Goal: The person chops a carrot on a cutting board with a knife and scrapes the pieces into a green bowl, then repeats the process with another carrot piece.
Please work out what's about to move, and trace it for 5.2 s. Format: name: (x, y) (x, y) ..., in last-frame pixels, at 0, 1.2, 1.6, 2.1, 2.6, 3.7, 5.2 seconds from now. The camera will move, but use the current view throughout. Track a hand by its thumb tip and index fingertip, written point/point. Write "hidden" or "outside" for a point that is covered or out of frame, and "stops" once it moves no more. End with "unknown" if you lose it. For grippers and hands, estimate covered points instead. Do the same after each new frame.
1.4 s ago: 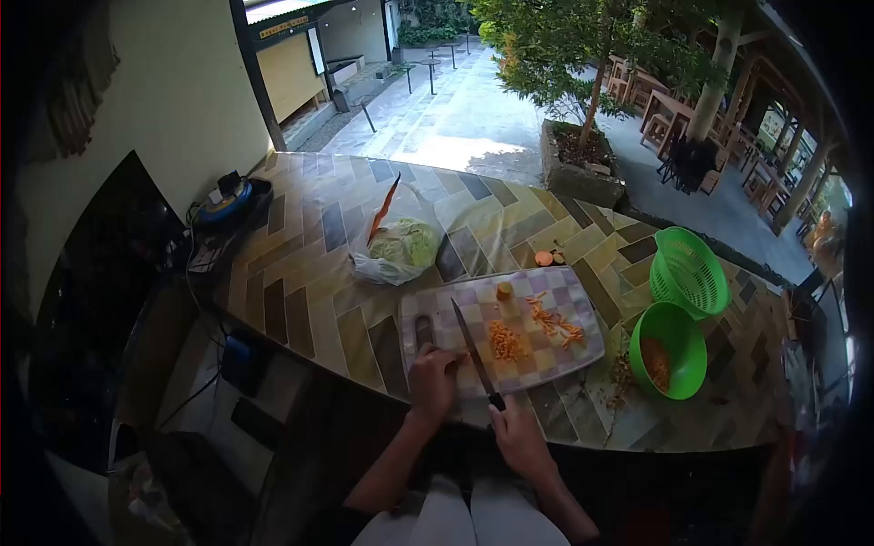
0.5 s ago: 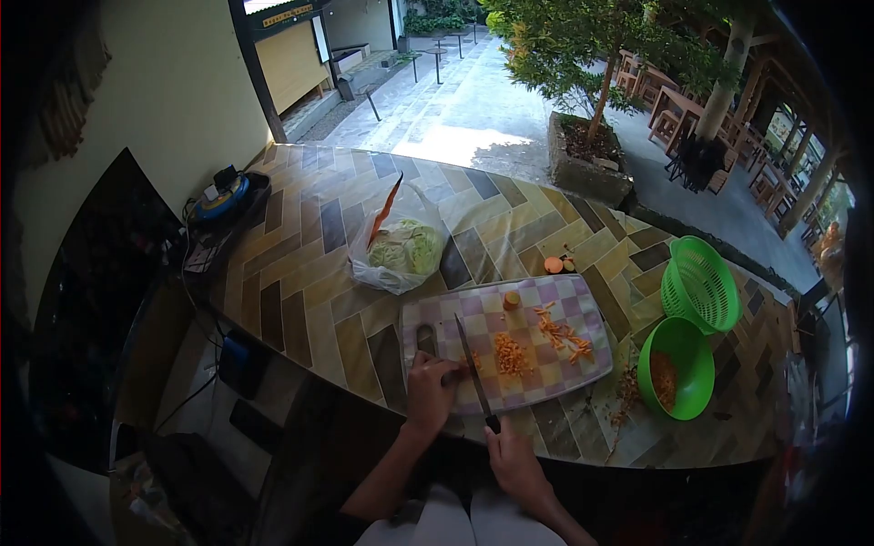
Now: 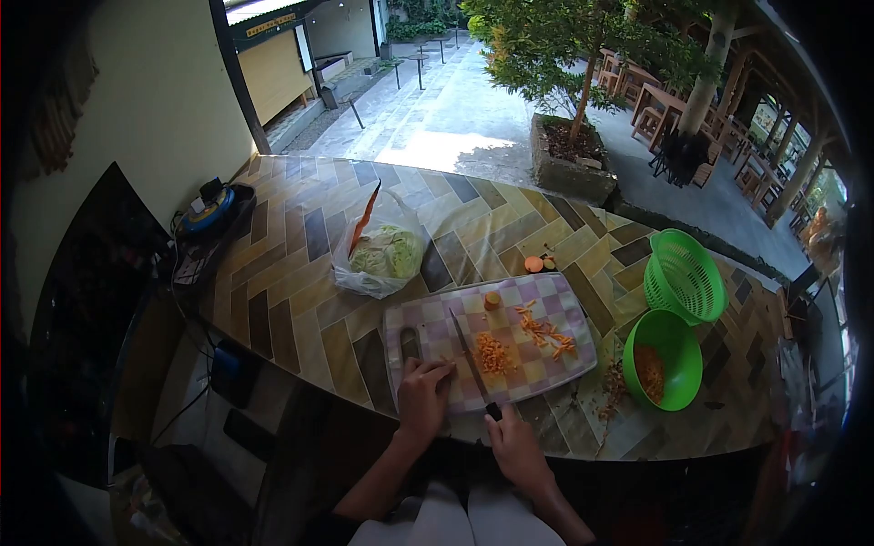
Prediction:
black-handled kitchen knife: (475, 374) (479, 381) (486, 384) (503, 374) (581, 352) (569, 355) (480, 390)
small bunch of carrot strips: hidden hidden hidden hidden hidden (534, 321) (447, 365)
left hand: (452, 375)/(451, 365) (417, 363)/(418, 350) (438, 370)/(443, 357) (469, 366)/(473, 355) (516, 321)/(537, 316) (533, 324)/(529, 317) (452, 374)/(453, 361)
right hand: (486, 418)/(497, 419) (494, 423)/(504, 428) (506, 431)/(512, 433) (525, 416)/(530, 418) (581, 400)/(574, 413) (577, 404)/(571, 416) (499, 438)/(504, 444)

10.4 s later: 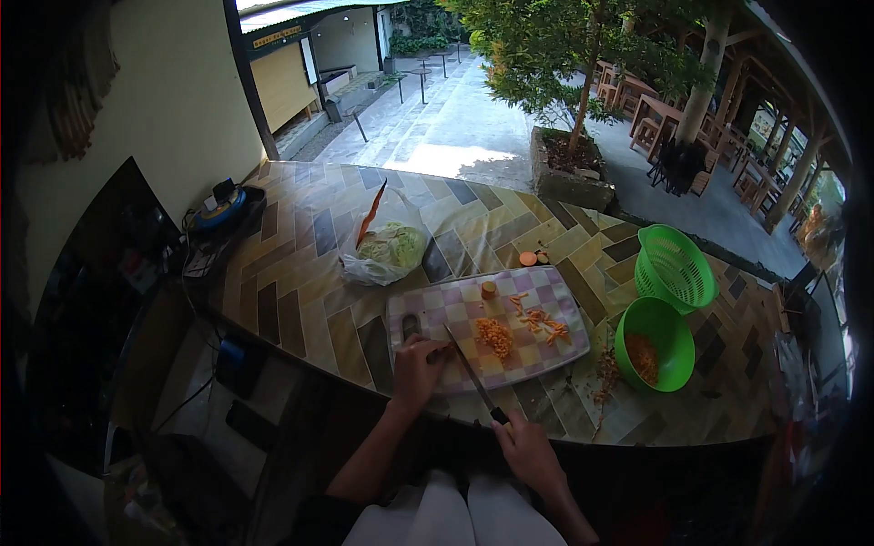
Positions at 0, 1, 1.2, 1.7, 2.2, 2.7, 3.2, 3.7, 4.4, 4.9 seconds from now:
black-handled kitchen knife: (472, 375) (468, 377) (466, 368) (463, 372) (464, 371) (460, 372) (465, 369) (456, 367) (503, 356) (530, 356)
left hand: (447, 352)/(445, 342) (438, 351)/(443, 343) (438, 351)/(443, 343) (433, 350)/(438, 342) (436, 357)/(441, 346) (436, 352)/(438, 344) (437, 353)/(436, 345) (439, 354)/(437, 345) (481, 339)/(480, 326) (486, 336)/(494, 323)
right hand: (495, 424)/(503, 424) (484, 422)/(497, 426) (483, 413)/(495, 419) (480, 419)/(492, 425) (479, 418)/(490, 424) (477, 419)/(488, 422) (482, 415)/(492, 421) (474, 413)/(487, 419) (514, 405)/(519, 418) (538, 406)/(536, 420)

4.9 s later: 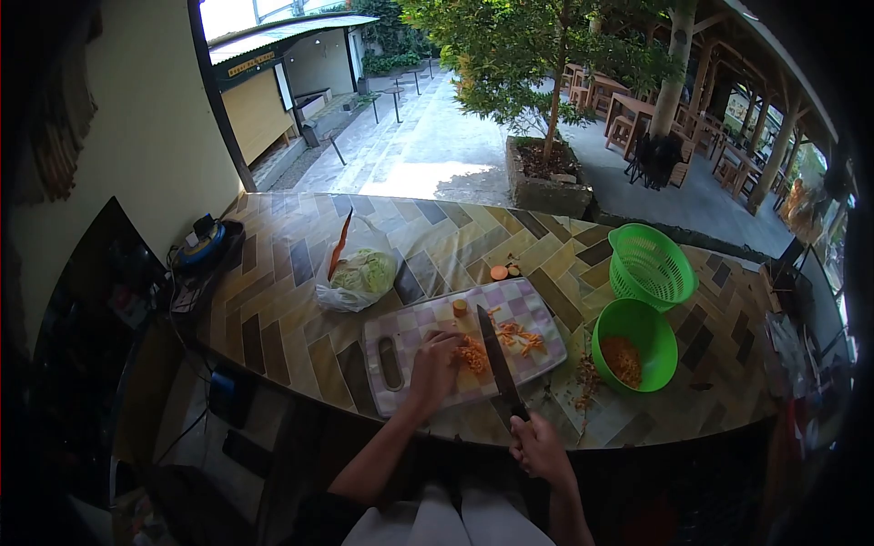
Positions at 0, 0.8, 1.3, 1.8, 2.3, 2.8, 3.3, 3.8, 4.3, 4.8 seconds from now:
black-handled kitchen knife: (501, 370) (543, 367) (543, 368) (544, 372) (537, 376) (536, 376) (500, 390) (464, 396) (453, 395) (448, 396)
small bunch of carrot strips: hidden hidden hidden (498, 328) (498, 328) (495, 329) (440, 355) (424, 368) (417, 373) (415, 373)
left hand: (458, 353)/(465, 340) (491, 315)/(487, 317) (491, 316)/(492, 316) (487, 328)/(496, 325) (489, 322)/(497, 321) (495, 332)/(491, 324) (442, 367)/(435, 359) (428, 372)/(429, 359) (419, 375)/(421, 367) (416, 376)/(421, 369)
right hand: (514, 418)/(514, 431) (552, 416)/(549, 429) (555, 419)/(552, 432) (554, 422)/(552, 435) (549, 425)/(547, 438) (547, 429)/(548, 440) (520, 437)/(523, 449) (487, 442)/(491, 441) (474, 442)/(484, 443) (470, 443)/(479, 442)

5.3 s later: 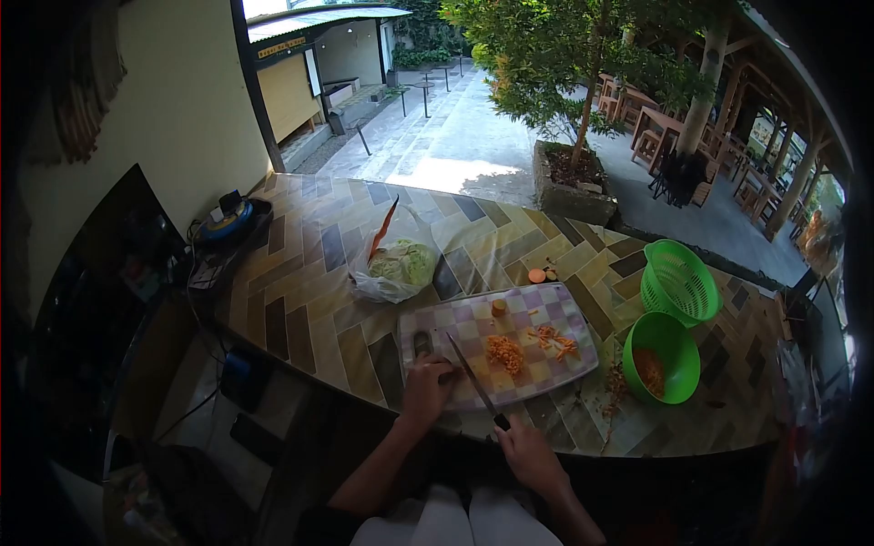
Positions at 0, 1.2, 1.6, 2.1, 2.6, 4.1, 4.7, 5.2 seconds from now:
black-handled kitchen knife: (478, 386) (471, 389) (505, 377) (517, 387) (528, 394) (574, 383) (568, 385) (566, 385)
left hand: (455, 375)/(454, 369) (454, 376)/(451, 370) (476, 375)/(477, 367) (507, 361)/(494, 325) (508, 351)/(498, 327) (532, 326)/(536, 320) (533, 338)/(532, 328) (525, 336)/(525, 326)
right hand: (496, 430)/(506, 434) (488, 436)/(502, 436) (518, 424)/(529, 430) (532, 436)/(546, 427) (547, 447)/(561, 437) (582, 437)/(582, 441) stops

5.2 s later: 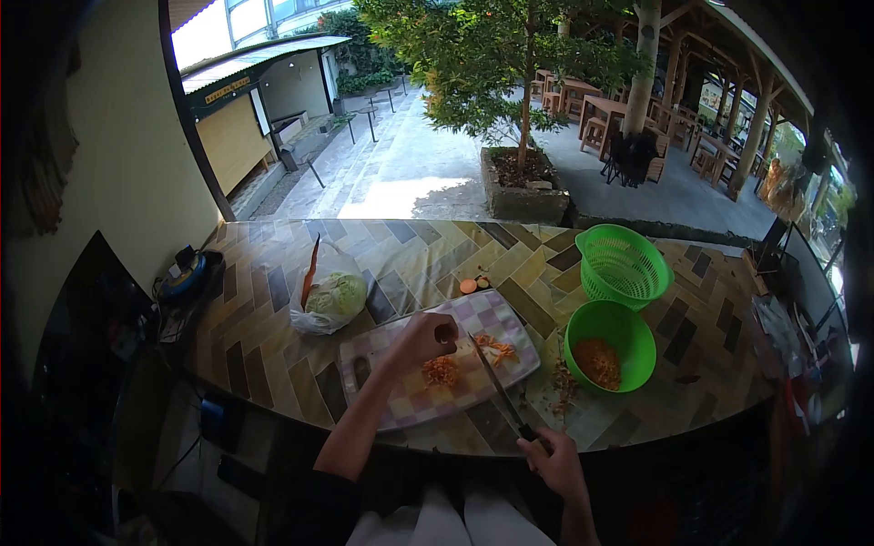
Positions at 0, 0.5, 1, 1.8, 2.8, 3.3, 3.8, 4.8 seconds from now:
black-handled kitchen knife: (500, 390) (438, 412) (429, 413) (420, 409) (416, 412) (439, 394) (460, 400) (481, 412)
small bunch of carrot strips: (449, 334) (395, 388) (384, 389) (392, 394) (390, 393) hidden hidden hidden
left hand: (453, 348)/(452, 338) (399, 392)/(402, 382) (399, 390)/(396, 379) (399, 396)/(396, 392) (392, 396)/(391, 391) (410, 386)/(409, 379) (449, 374)/(428, 338) (442, 334)/(445, 321)
right hand: (519, 443)/(524, 443) (464, 453)/(474, 453) (456, 455)/(466, 452) (446, 450)/(462, 449) (442, 451)/(456, 452) (460, 438)/(477, 440) (485, 446)/(499, 439) (500, 445)/(513, 440)

